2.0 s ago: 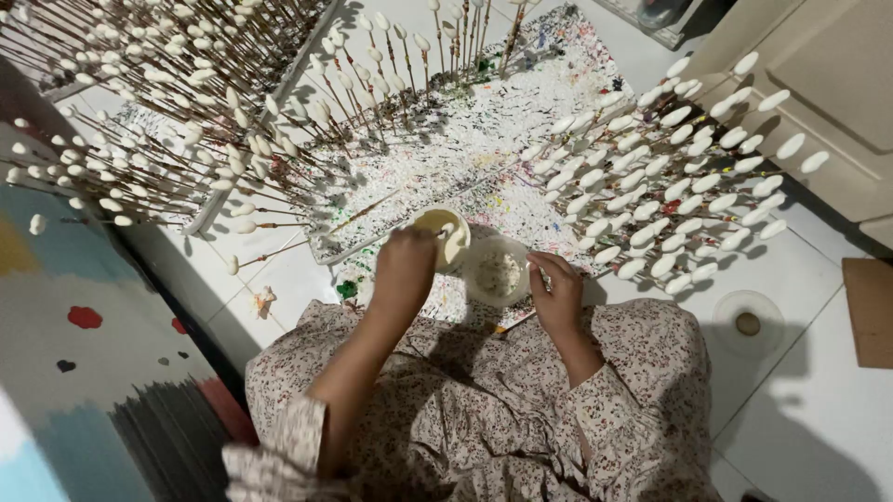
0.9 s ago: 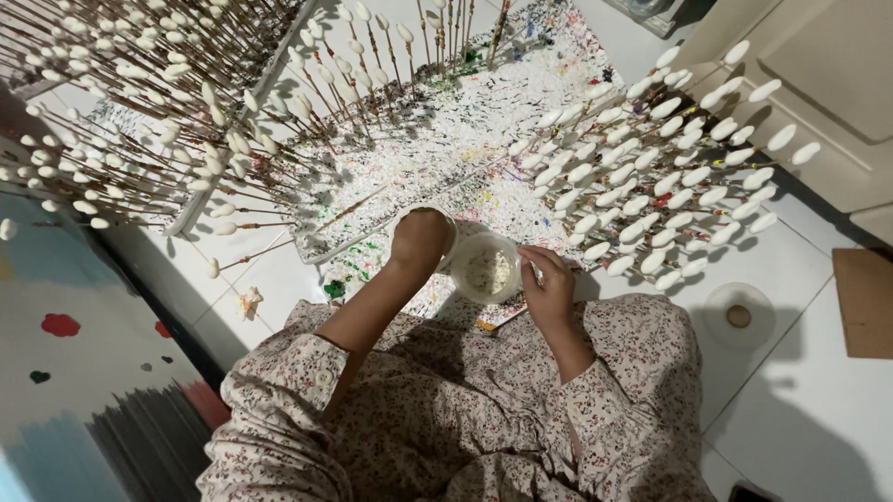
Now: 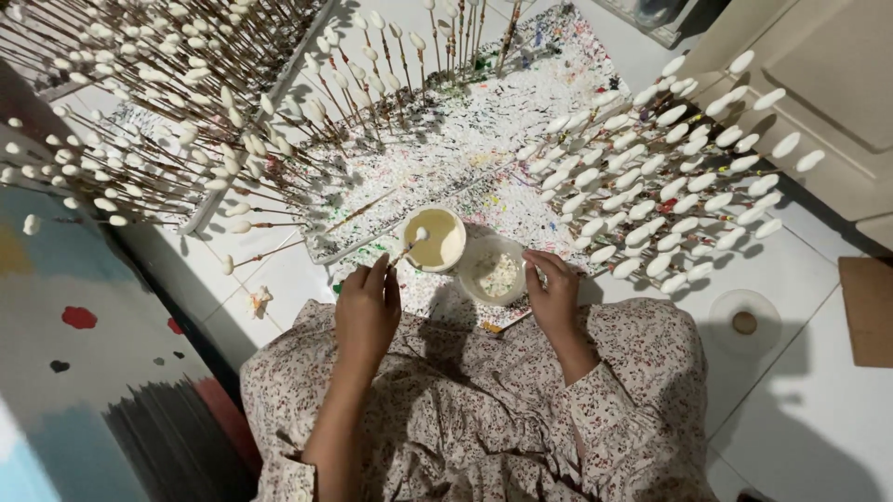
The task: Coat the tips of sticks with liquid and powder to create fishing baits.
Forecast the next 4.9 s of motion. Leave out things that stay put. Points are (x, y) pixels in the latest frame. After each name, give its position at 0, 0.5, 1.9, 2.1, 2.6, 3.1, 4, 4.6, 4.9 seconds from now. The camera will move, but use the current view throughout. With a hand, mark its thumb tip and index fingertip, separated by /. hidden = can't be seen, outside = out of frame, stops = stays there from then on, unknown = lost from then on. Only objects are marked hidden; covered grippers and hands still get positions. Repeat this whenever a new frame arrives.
left hand: (389, 271)/(387, 258) (404, 269)/(404, 263) (398, 268)/(396, 265) (376, 269)/(379, 258) (389, 268)/(390, 258) (402, 269)/(402, 265) (390, 267)/(394, 258) stops

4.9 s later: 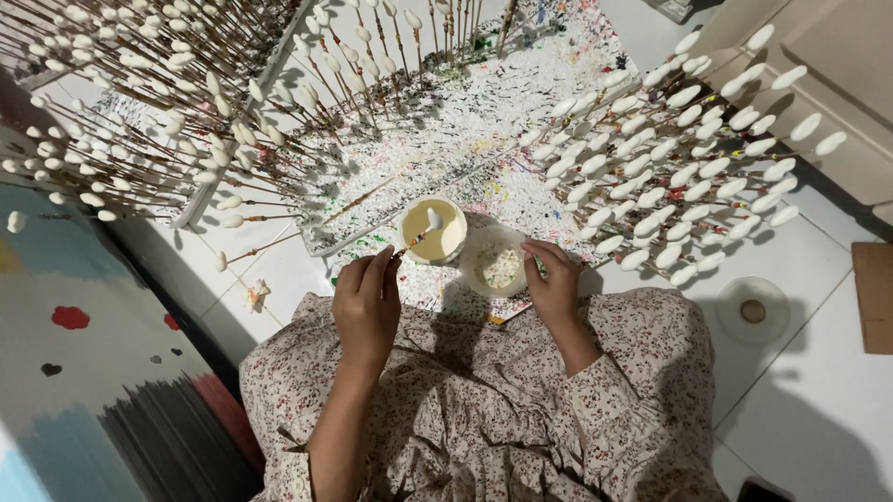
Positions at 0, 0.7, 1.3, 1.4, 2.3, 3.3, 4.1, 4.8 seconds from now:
thin stick with white bulb tip: (417, 238) (401, 234) (405, 238) (410, 239) (416, 240) (460, 321) hidden hidden
left hand: (389, 259)/(389, 248) (376, 260)/(378, 252) (383, 261)/(383, 254) (389, 257)/(387, 254) (385, 260)/(388, 256) (419, 306)/(423, 320) (487, 259)/(489, 268) (482, 251)/(484, 258)

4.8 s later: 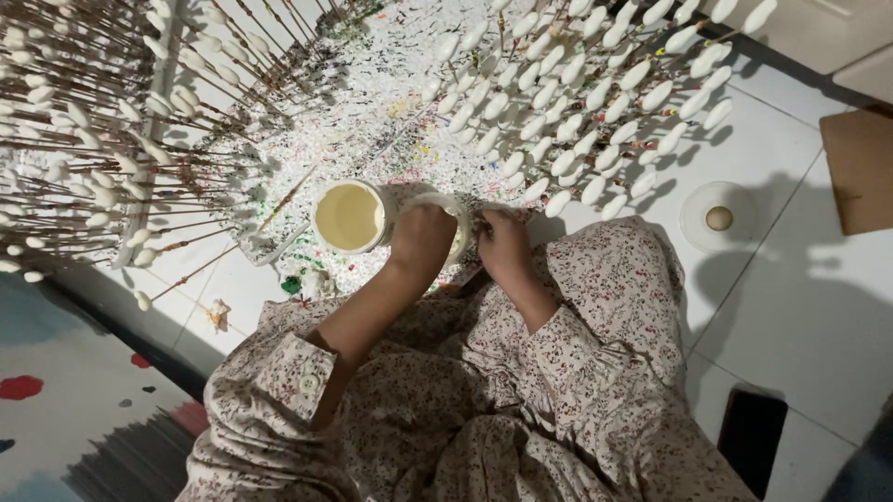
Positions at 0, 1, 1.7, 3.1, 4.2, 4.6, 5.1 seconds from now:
thin stick with white bulb tip: hidden (414, 247) (407, 267) (408, 251) (425, 255) (428, 262) (439, 279)
left hand: (425, 227)/(430, 233) (396, 273)/(395, 259) (388, 284)/(396, 275) (394, 276)/(395, 268) (414, 297)/(417, 265) (425, 297)/(421, 279) (387, 281)/(395, 276)
right hand: (480, 227)/(481, 212) (483, 228)/(478, 215) (486, 229)/(479, 220) (478, 252)/(472, 244) (424, 270)/(426, 261) (416, 274)/(417, 270) (436, 272)/(439, 267)

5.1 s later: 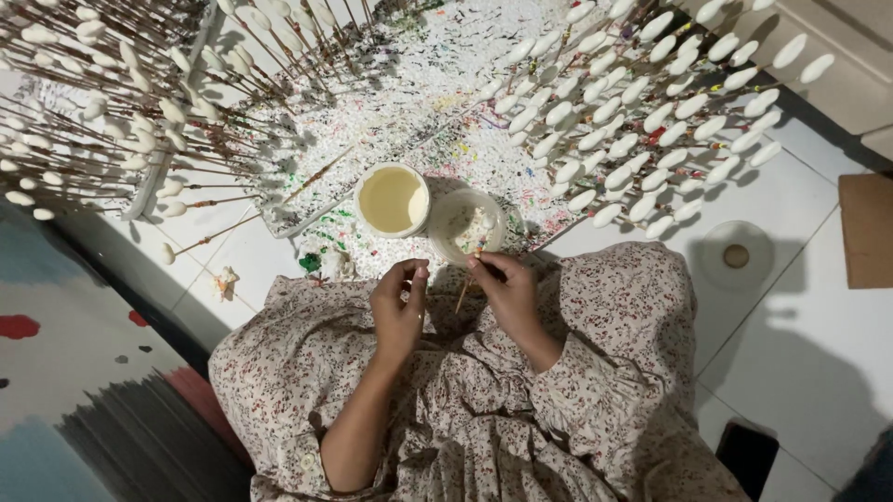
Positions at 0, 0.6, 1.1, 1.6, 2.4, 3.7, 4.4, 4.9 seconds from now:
thin stick with white bulb tip: (470, 272) (483, 263) (501, 294) (565, 268) (593, 256) (593, 232) (589, 225) (584, 220)
left hand: (418, 266)/(425, 263) (411, 260)/(419, 258) (414, 260)/(421, 258) (365, 260)/(367, 260) (344, 234)/(352, 240) stops
right hand: (469, 265)/(471, 261) (481, 269)/(475, 260) (497, 281)/(486, 269) (546, 254)/(544, 249) (578, 240)/(585, 234) (578, 219)/(582, 216) (576, 218)/(575, 216) (573, 216)/(568, 213)

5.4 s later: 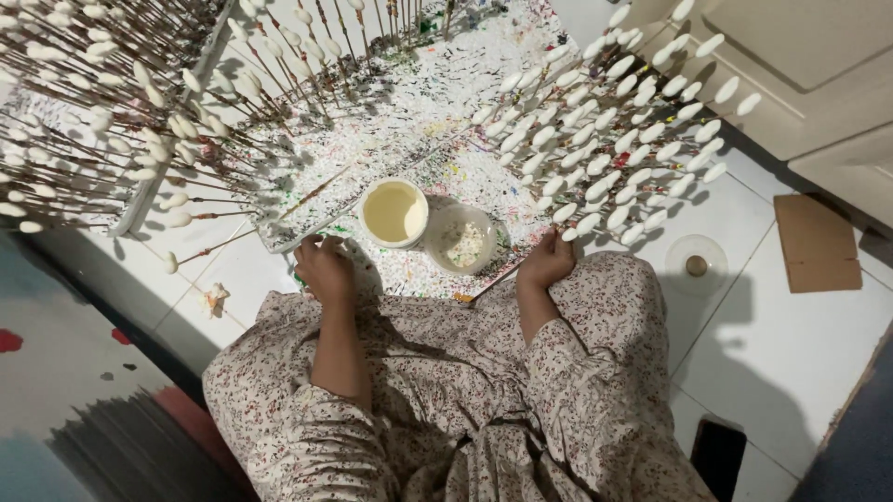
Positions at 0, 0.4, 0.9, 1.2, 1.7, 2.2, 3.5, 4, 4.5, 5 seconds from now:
left hand: (333, 249)/(340, 245) (332, 249)/(325, 237) (324, 240)/(335, 217) (338, 218)/(333, 220) (325, 215)/(331, 223) (320, 219)/(324, 222) (331, 232)/(335, 237) (334, 230)/(342, 238) (321, 229)/(328, 233) (325, 231)/(332, 234)
right hand: (547, 233)/(553, 229) (526, 241)/(539, 233) (506, 249)/(516, 243) (498, 254)/(508, 241) (489, 256)/(491, 238) (505, 239)/(508, 222) (501, 243)/(500, 227) (485, 233)/(482, 217) stops

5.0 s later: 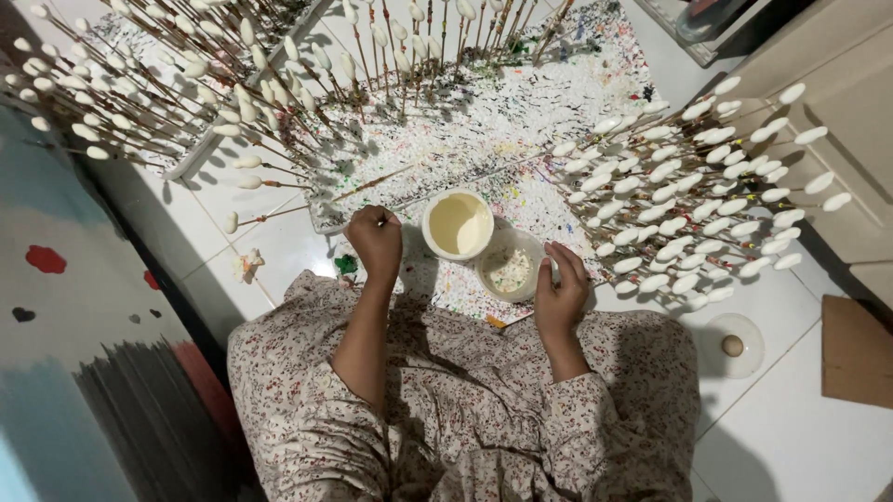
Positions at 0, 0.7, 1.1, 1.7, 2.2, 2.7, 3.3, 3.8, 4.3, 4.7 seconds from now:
small white bulb piece: (381, 222) (377, 210) (377, 174) (396, 144) hidden hidden outside hidden hidden hidden
left hand: (387, 220)/(393, 224) (381, 206)/(387, 199) (382, 163)/(386, 160) (402, 141)/(403, 145) (443, 54)/(446, 56) outside outside unknown
right hand: (547, 262)/(546, 247) (550, 262)/(549, 248) (545, 266)/(545, 252) (542, 264)/(542, 250) (537, 263)/(543, 245) (536, 260)/(542, 244) (533, 263)/(537, 242) (533, 273)/(538, 258) (526, 273)/(532, 254) (530, 283)/(532, 260)

